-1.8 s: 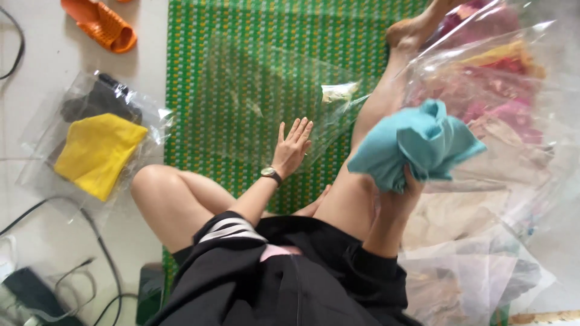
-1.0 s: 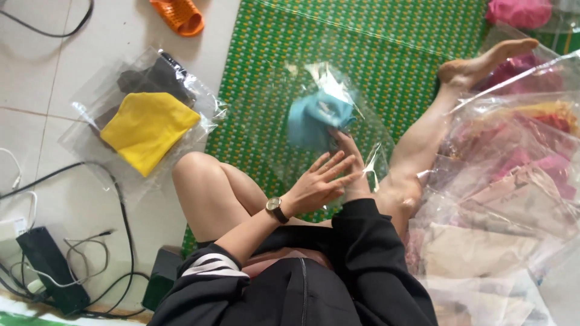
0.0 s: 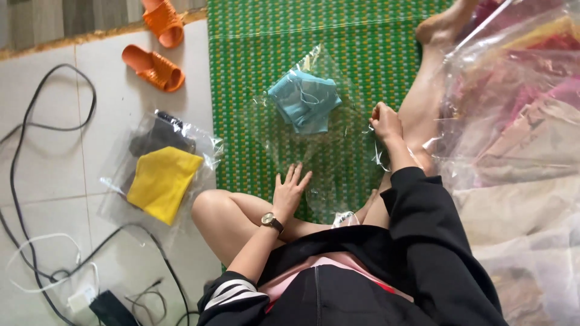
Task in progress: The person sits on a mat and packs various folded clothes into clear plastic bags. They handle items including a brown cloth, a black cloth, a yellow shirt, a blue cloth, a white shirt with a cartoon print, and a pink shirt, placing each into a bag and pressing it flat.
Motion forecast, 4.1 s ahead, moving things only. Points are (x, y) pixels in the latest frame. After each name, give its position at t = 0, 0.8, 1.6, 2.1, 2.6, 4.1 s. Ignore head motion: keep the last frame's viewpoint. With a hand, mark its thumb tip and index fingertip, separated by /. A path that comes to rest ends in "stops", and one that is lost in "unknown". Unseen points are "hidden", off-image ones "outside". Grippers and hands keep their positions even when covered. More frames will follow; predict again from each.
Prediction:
light blue cloth: (304, 100) (301, 100) (302, 124) (301, 126) stops
clear plastic bag: (313, 136) (303, 135) (299, 132) (297, 134) (288, 136) (292, 137)
left hand: (298, 187)/(312, 174) (248, 153)/(249, 148) (261, 172)/(267, 178) (290, 144)/(291, 123) (277, 140)/(260, 126) (272, 143)/(245, 146)
right hand: (369, 123)/(374, 120) (361, 134)/(358, 126) (312, 132)/(317, 114) (301, 134)/(301, 115) (322, 133)/(330, 113) (331, 151)/(339, 133)

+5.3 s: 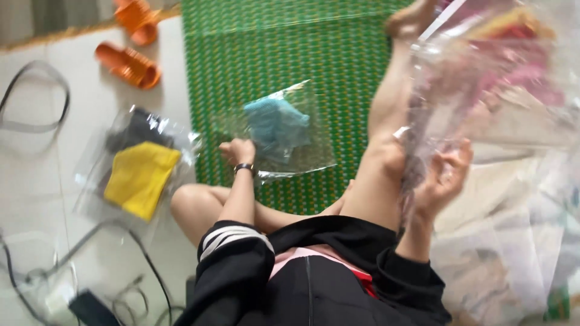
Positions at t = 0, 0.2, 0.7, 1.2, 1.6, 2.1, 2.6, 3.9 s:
light blue cloth: (275, 127) (265, 130) (255, 125) (162, 100) (81, 197) (62, 224) stops
clear plastic bag: (276, 134) (257, 134) (239, 135) (152, 115) (92, 205) (69, 235) stops
white cartoon shirt with purple sleeves: (485, 188) (433, 165) (335, 155) (343, 155) (290, 157) (289, 153) (288, 138) (213, 163)
clear plastic bag: (480, 184) (429, 163) (329, 154) (337, 154) (288, 158) (282, 156) (283, 144) (288, 161)
left hand: (245, 142)/(243, 144) (231, 124)/(227, 127) (226, 141)/(204, 152) (164, 155)/(154, 138) (119, 221)/(126, 223) (246, 172)/(235, 164) (255, 157)/(255, 160) (178, 144)/(186, 148)
right hand: (430, 149)/(433, 156) (363, 156)/(369, 159) (271, 165)/(274, 162) (277, 167)/(280, 160) (251, 195)/(250, 196) (277, 219)/(269, 185) (315, 173)/(325, 163) (379, 145)/(366, 144)

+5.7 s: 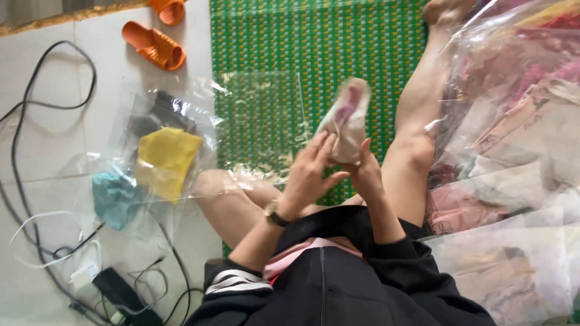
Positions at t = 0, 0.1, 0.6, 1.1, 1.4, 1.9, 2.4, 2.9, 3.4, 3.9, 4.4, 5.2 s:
white cartoon shirt with purple sleeves: (346, 122) (346, 122) (405, 141) (390, 134) (353, 113) (307, 105) (303, 123) (301, 123) (312, 125) (299, 114) (297, 122) (307, 135)
left hand: (339, 166)/(330, 135) (335, 153)/(332, 132) (383, 165)/(381, 121) (293, 108)/(299, 85) (232, 137)/(221, 128) (259, 146)/(259, 135) (230, 86)/(206, 88) (233, 83)/(229, 74) (272, 72)/(261, 56) (256, 112)/(261, 105) (259, 127)/(253, 127) (280, 150)/(256, 130)
right hand: (340, 151)/(353, 137) (350, 161)/(366, 144) (466, 159)/(425, 141) (562, 115)/(528, 113) (570, 164)/(544, 170) (367, 142)/(364, 133) (373, 75)/(392, 71) (362, 64)/(372, 57) (329, 61)/(343, 35) (358, 111)/(356, 107) (286, 182)/(281, 152) (308, 141)/(325, 133)

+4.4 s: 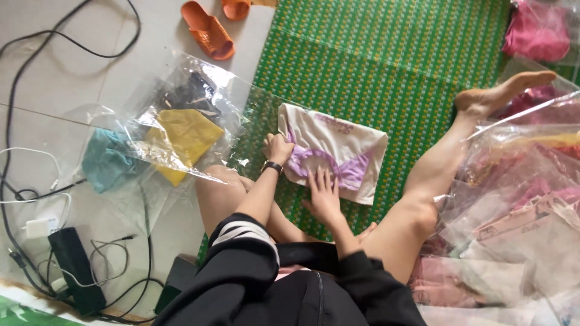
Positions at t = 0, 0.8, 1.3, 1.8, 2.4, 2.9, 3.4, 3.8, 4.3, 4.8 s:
white cartoon shirt with purple sleeves: (332, 152) (338, 165) (400, 230) (436, 301) (381, 181) (361, 193) (346, 182) (332, 165) (310, 96) (321, 94)
clear plastic bag: (207, 122) (207, 122) (241, 173) (323, 205) (330, 138) (309, 133) (309, 117) (302, 104) (307, 97) (327, 102)
left hand: (292, 145)/(286, 143) (304, 172)/(289, 146) (301, 180)/(298, 173) (321, 183)/(320, 168) (353, 142)/(354, 128) (335, 145)/(341, 131) (327, 142)/(330, 128) (344, 142)/(343, 124) (362, 152)/(362, 132) (342, 227)/(328, 211)
right hand: (303, 202)/(309, 174) (335, 172)/(351, 171) (382, 207)/(412, 210) (418, 245)/(442, 247) (402, 181)/(406, 168) (378, 189)/(382, 163) (360, 180)/(360, 152) (347, 154)/(341, 140) (338, 117)/(352, 97) (354, 150)/(362, 136)

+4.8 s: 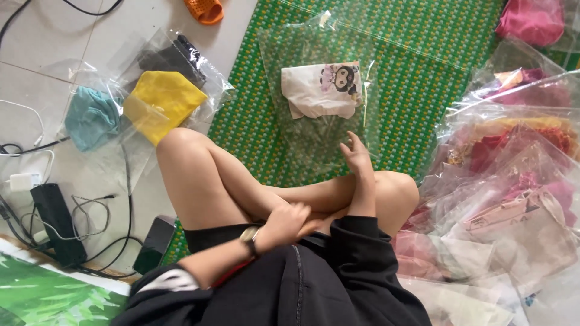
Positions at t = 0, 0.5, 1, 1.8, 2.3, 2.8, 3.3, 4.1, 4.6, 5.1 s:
white cartoon shirt with purple sleeves: (320, 91) (320, 91) (320, 91) (303, 105) (312, 152) (313, 129) (316, 125) (318, 125) (315, 125) (321, 130)
clear plastic bag: (322, 100) (322, 100) (311, 88) (309, 110) (319, 117) (314, 115) (318, 114) (320, 114) (320, 114) (325, 118)
left hand: (320, 226)/(307, 208) (304, 196)/(297, 196) (280, 121)/(266, 128) (261, 112)/(246, 86) (247, 65)/(254, 48) (263, 114)/(268, 99) (304, 113)/(307, 99) (321, 121)/(322, 101) (320, 118)/(320, 100) (315, 105)/(319, 87)
right hand: (339, 147)/(348, 133) (320, 167)/(322, 159) (369, 102)/(386, 95) (377, 130)/(375, 124) (408, 80)/(406, 67) (364, 119)/(369, 108) (314, 129)/(321, 107) (323, 119)/(330, 101) (322, 116)/(329, 98) (318, 103)/(319, 85)

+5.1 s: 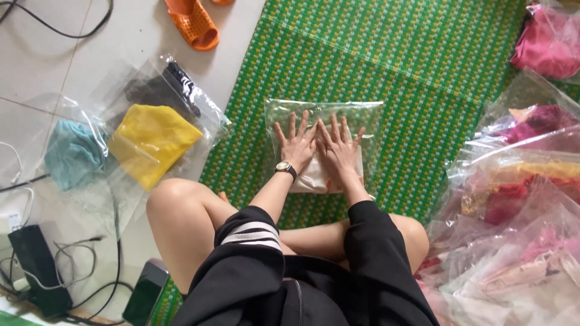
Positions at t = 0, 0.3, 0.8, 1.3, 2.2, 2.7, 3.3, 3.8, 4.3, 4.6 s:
white cartoon shirt with purple sleeves: (319, 158) (318, 161) (323, 149) (326, 140) (137, 129) (139, 141) stops
clear plastic bag: (324, 147) (322, 150) (325, 134) (330, 127) (138, 145) (138, 157) stops
pale pink shirt in clear bag: (535, 290) (535, 290) (535, 290) (535, 290) (535, 290) (535, 290) (562, 300) (317, 155) (310, 156) (309, 154)
left hand: (314, 141)/(318, 123) (315, 142)/(314, 122) (288, 149)/(265, 134) (290, 166)/(280, 162) (159, 179)/(176, 170) (314, 194)/(313, 190) (318, 198)/(316, 192) (289, 176)/(292, 176) (279, 177)/(281, 174) (293, 186)/(284, 175)
right hand: (317, 141)/(318, 123) (333, 128)/(341, 112) (353, 142)/(369, 131) (344, 164)/(364, 155) (366, 186)/(372, 177) (469, 240)/(513, 251) (473, 226)/(491, 218) (295, 205)/(286, 193) (291, 192)/(295, 185) (292, 192)/(296, 183)

